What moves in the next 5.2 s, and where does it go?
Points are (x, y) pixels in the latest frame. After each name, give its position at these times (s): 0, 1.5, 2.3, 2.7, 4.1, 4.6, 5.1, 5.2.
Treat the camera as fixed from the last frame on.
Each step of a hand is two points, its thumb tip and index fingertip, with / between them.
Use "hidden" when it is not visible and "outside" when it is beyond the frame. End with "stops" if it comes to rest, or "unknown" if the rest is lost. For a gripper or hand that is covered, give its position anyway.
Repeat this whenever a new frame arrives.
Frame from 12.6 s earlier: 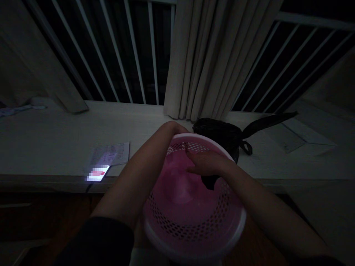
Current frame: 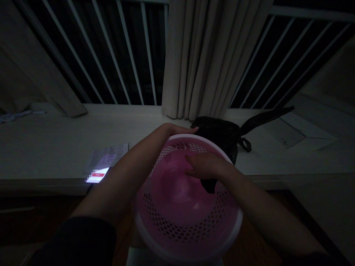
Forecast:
small black cloth: (209, 185) (208, 187) (206, 188) (206, 186) (210, 175) (212, 177) stops
left hand: (199, 130)/(196, 153) (200, 135)/(197, 152) stops
right hand: (186, 173)/(188, 162) (186, 172)/(186, 152) (184, 172)/(186, 152) (184, 170)/(187, 156) (181, 167)/(188, 170) (184, 174)/(192, 175) stops

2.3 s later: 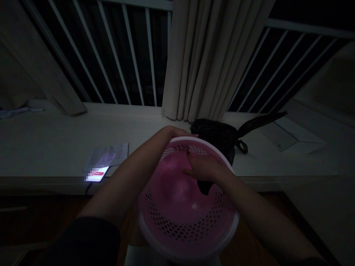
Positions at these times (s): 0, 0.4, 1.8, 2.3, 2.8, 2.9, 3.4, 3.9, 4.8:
small black cloth: (205, 187) (205, 185) (208, 174) (211, 176) stops
right hand: (184, 171)/(186, 152) (184, 170)/(187, 156) (182, 166)/(188, 170) (184, 173)/(191, 175) stops

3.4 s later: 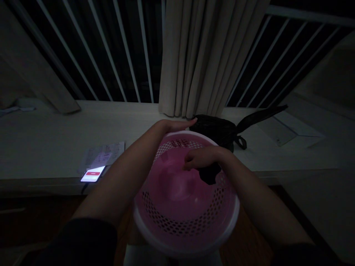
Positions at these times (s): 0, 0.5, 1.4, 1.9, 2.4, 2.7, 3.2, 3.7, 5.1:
pink plastic mesh basket: (186, 193) (186, 194) (187, 194) (187, 194) (187, 194) (187, 195) (186, 195) (186, 196) (189, 205)
small black cloth: (209, 174) (209, 173) (209, 174) (208, 173) (208, 174) (209, 175) (209, 175) (208, 175) (206, 184)
left hand: (199, 121)/(196, 144) (200, 122)/(197, 144) (201, 123)/(195, 145) (188, 137)/(189, 145) (194, 132)/(192, 147) (193, 132)/(188, 142) (194, 129)/(192, 144) (197, 123)/(195, 148) (196, 152)/(193, 155)
right hand: (182, 170)/(190, 170) (182, 170)/(190, 170) (182, 169)/(189, 170) (182, 168)/(188, 168) (183, 169)/(188, 169) (182, 169)/(188, 169) (182, 170)/(188, 169) (182, 170)/(188, 169) (183, 177)/(184, 171)

